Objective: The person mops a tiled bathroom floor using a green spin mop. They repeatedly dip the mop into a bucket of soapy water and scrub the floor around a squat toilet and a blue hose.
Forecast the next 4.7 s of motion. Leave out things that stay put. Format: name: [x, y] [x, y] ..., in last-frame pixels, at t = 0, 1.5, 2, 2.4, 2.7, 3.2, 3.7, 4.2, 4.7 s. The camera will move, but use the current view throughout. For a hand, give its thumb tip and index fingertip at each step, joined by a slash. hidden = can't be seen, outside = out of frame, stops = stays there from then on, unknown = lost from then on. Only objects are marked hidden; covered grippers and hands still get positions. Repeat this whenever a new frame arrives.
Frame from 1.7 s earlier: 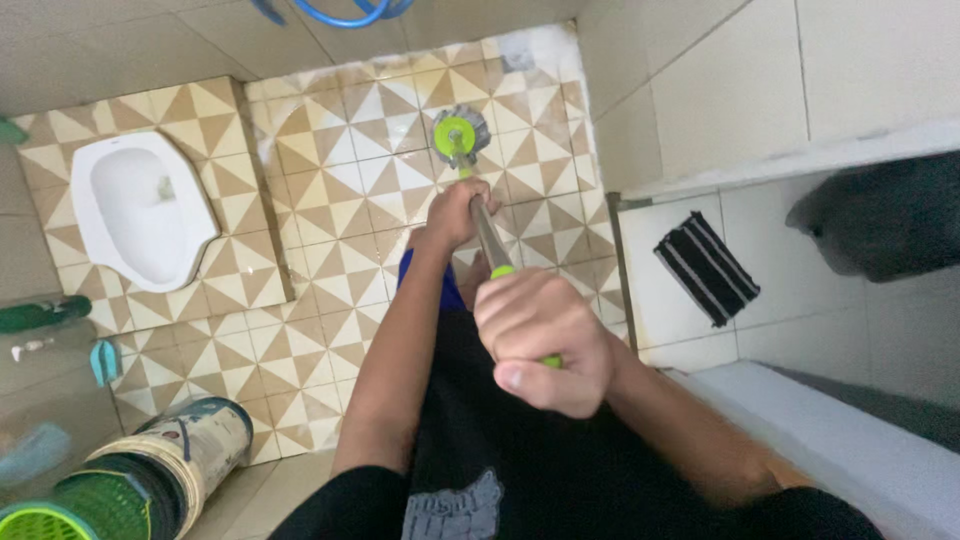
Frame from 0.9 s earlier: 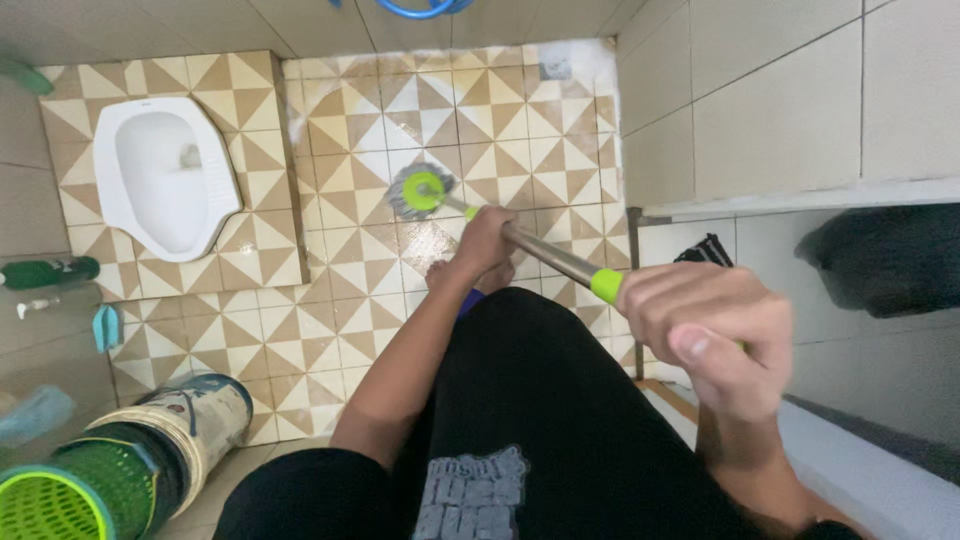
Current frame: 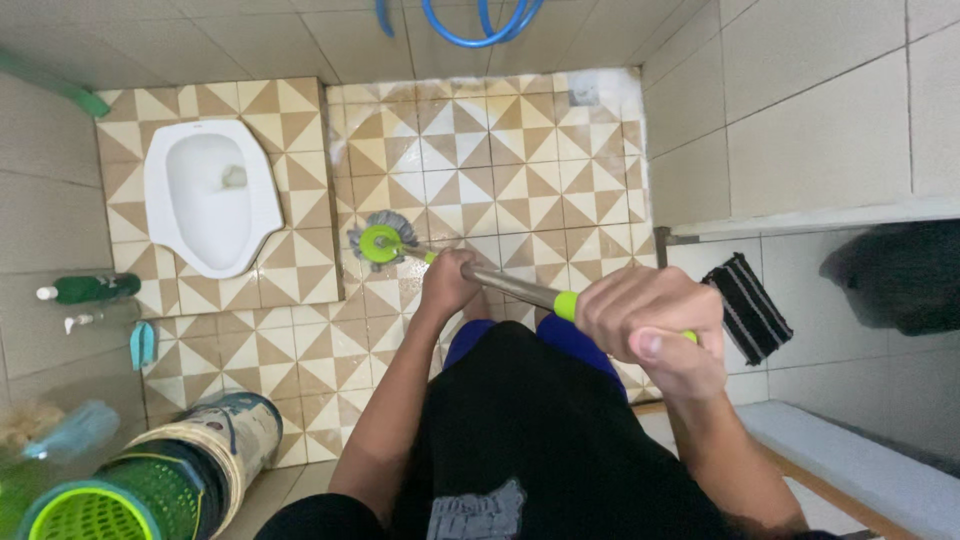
green spin mop: [474, 273] [675, 270] [699, 289] [653, 270] [695, 259] [719, 236] [756, 246] [770, 283] [615, 258]
left hand: [478, 276]/[478, 276] [646, 283]/[639, 280] [661, 302]/[646, 299] [602, 288]/[591, 283] [636, 286]/[627, 272] [664, 245]/[657, 238] [676, 268]/[680, 256] [686, 295]/[690, 288] [545, 266]/[535, 258]
right hand: [642, 342]/[657, 377] [907, 371]/[928, 430] [954, 409]/[945, 463] outside/[940, 379] outside [948, 337]/[912, 366] outside outside [817, 348]/[804, 379]

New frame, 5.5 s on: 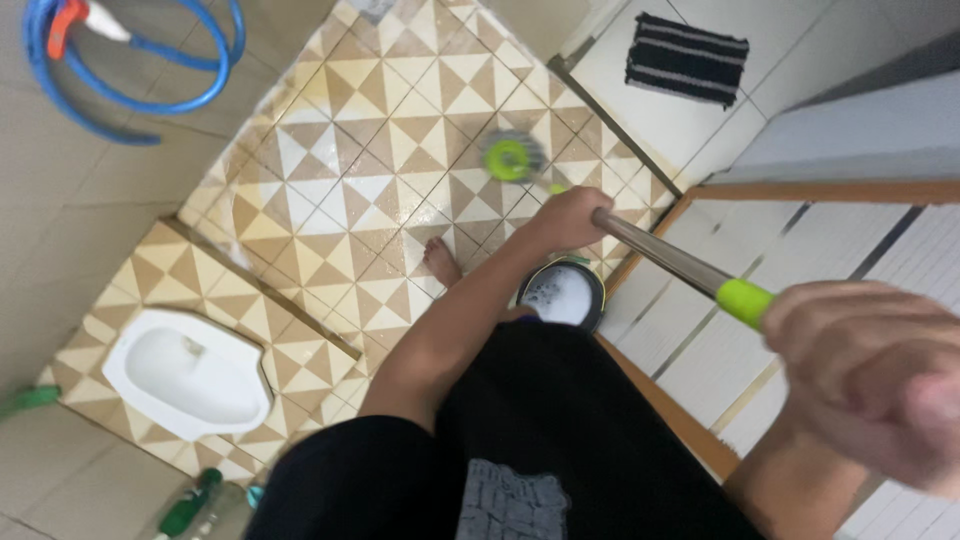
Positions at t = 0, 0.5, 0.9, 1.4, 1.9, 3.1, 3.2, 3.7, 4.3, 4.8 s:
green spin mop: [606, 220] [372, 345] [363, 484] [280, 442] [348, 523] [416, 268] [400, 280] [470, 236] [679, 145] [624, 196]
left hand: [608, 228]/[598, 230] [404, 309]/[403, 305] [407, 423]/[411, 433] [331, 328]/[333, 342] [402, 439]/[394, 427] [471, 214]/[463, 214] [447, 233]/[442, 237] [479, 194]/[487, 206] [639, 154]/[637, 152] [595, 200]/[593, 187]
right hand: [906, 375]/[874, 418] [465, 329]/[524, 335] outside/[355, 510] outside outside outside/[556, 512] [521, 468]/[575, 458] [693, 351]/[733, 386] outside outside

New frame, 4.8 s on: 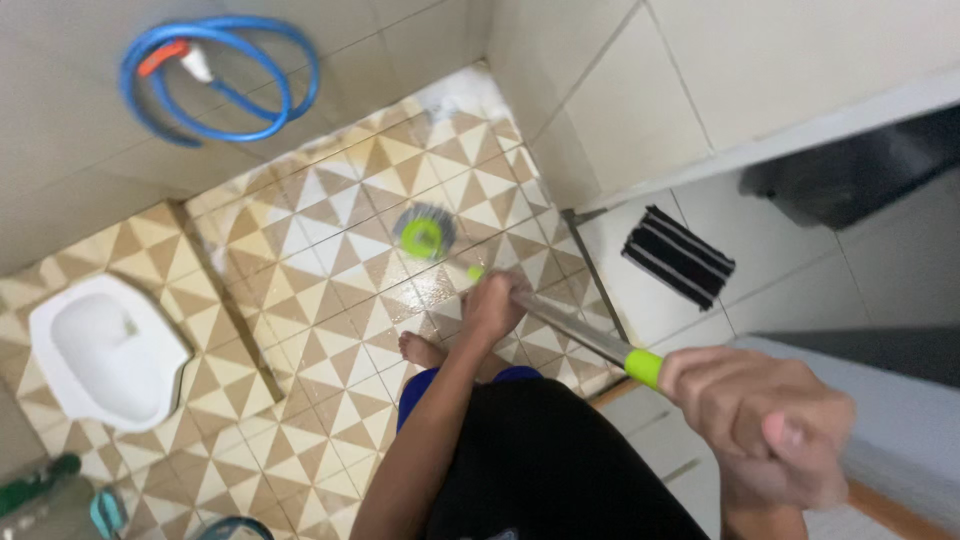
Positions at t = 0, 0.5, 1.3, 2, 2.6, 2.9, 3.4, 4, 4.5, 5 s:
green spin mop: [523, 299] [412, 309] [511, 280] [471, 268] [410, 316] [359, 385] [392, 297] [318, 458] [304, 347] [289, 432]
left hand: [521, 300]/[522, 289] [423, 308]/[426, 302] [522, 276]/[521, 267] [488, 261]/[486, 256] [443, 305]/[437, 306] [389, 352]/[395, 365] [439, 257]/[432, 253] [365, 421]/[368, 425] [362, 296]/[361, 301] [358, 379]/[353, 377]
right hand: [771, 421]/[764, 460] [540, 336]/[576, 365] [699, 453]/[713, 483] [550, 424]/[598, 447] [564, 410]/[609, 424] [414, 383]/[467, 389] [436, 452]/[485, 456] [323, 465]/[368, 452] [302, 486]/[358, 490] outside/[303, 515]

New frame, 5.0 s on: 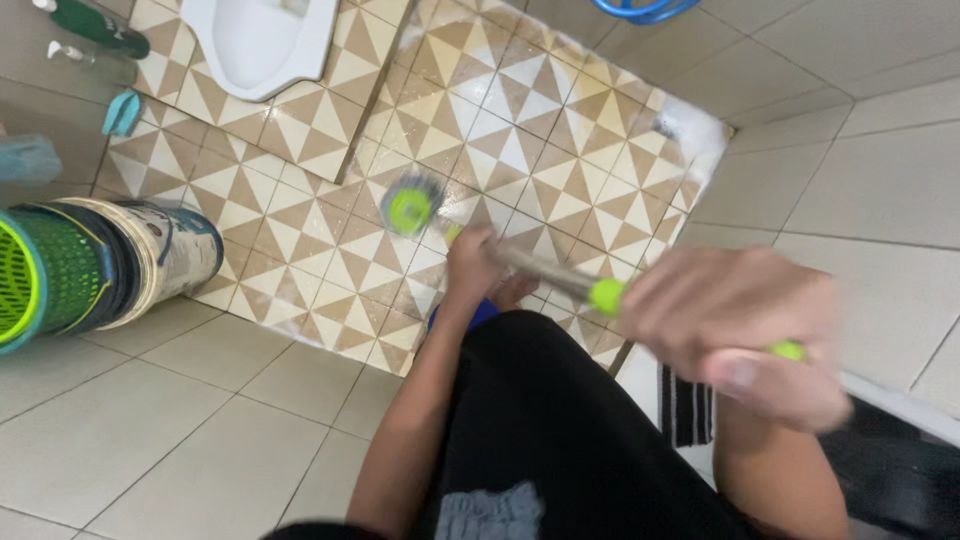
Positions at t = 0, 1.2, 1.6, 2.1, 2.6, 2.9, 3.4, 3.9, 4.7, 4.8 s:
green spin mop: [501, 252] [648, 224] [550, 272] [597, 249] [611, 231] [509, 278] [600, 192] [729, 225] [768, 237] [794, 214]
left hand: [499, 250]/[495, 245] [634, 225]/[628, 218] [539, 269]/[527, 275] [581, 247]/[579, 240] [606, 226]/[603, 221] [508, 274]/[504, 276] [571, 184]/[561, 190] [682, 221]/[679, 217] [704, 235]/[700, 232] [725, 219]/[725, 213]
right hand: [736, 371]/[757, 383] [858, 416]/[836, 452] [841, 406]/[829, 430] [826, 441]/[844, 481] [873, 427]/[866, 452] [741, 347]/[745, 374] [798, 354]/[778, 386] outside/[908, 475] outside outside

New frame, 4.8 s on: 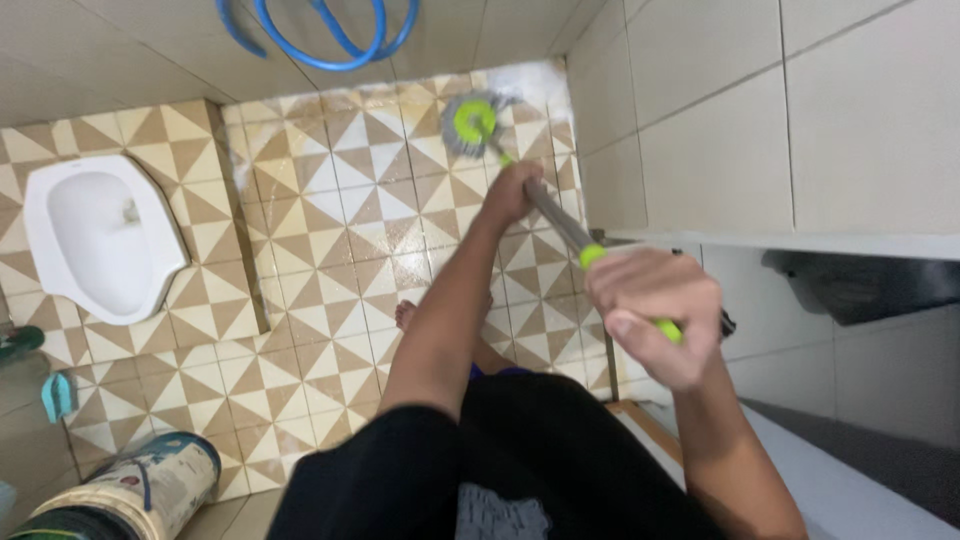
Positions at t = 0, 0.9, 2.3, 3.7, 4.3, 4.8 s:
green spin mop: [535, 192] [559, 259] [504, 282] [532, 375] [443, 328] [453, 323]
left hand: [541, 196]/[537, 192] [548, 261]/[544, 260] [510, 263]/[506, 251] [516, 360]/[537, 351] [458, 312]/[459, 308] [468, 304]/[465, 306]
right hand: [616, 322]/[649, 345] [829, 374]/[841, 414] [582, 466]/[630, 465] outside [617, 509]/[633, 513] [601, 532]/outside

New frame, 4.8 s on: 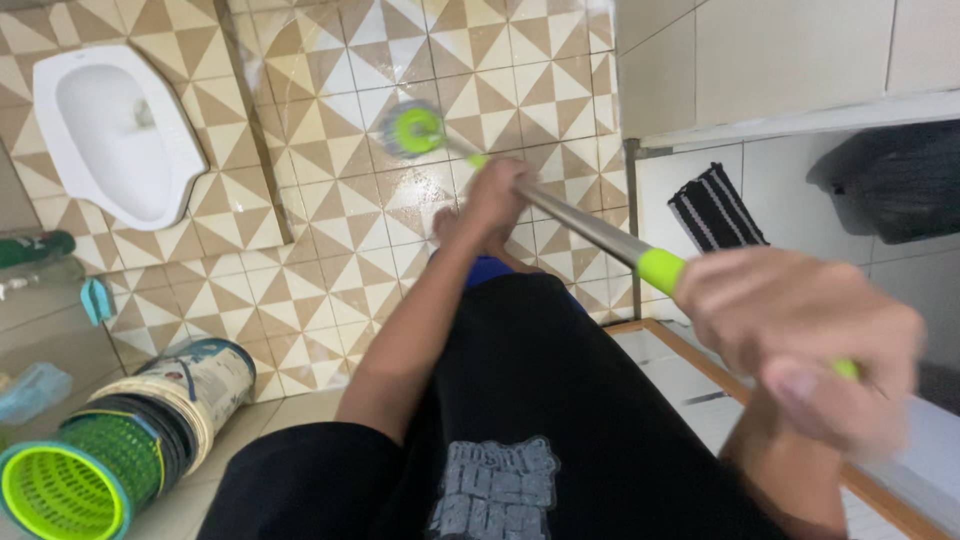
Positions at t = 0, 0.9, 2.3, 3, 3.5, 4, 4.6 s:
green spin mop: [526, 189] [456, 226] [426, 208] [539, 183] [497, 214] [735, 232] [721, 260]
left hand: [528, 190]/[524, 191] [466, 221]/[450, 231] [432, 193]/[426, 201] [541, 185]/[525, 183] [482, 224]/[476, 219] [671, 241]/[678, 237] [661, 263]/[655, 258]
right hand: [769, 368]/[785, 395] [678, 317]/[675, 350] [546, 331]/[576, 349] [560, 386]/[603, 389] [747, 326]/[726, 362] outside outside/[923, 483]

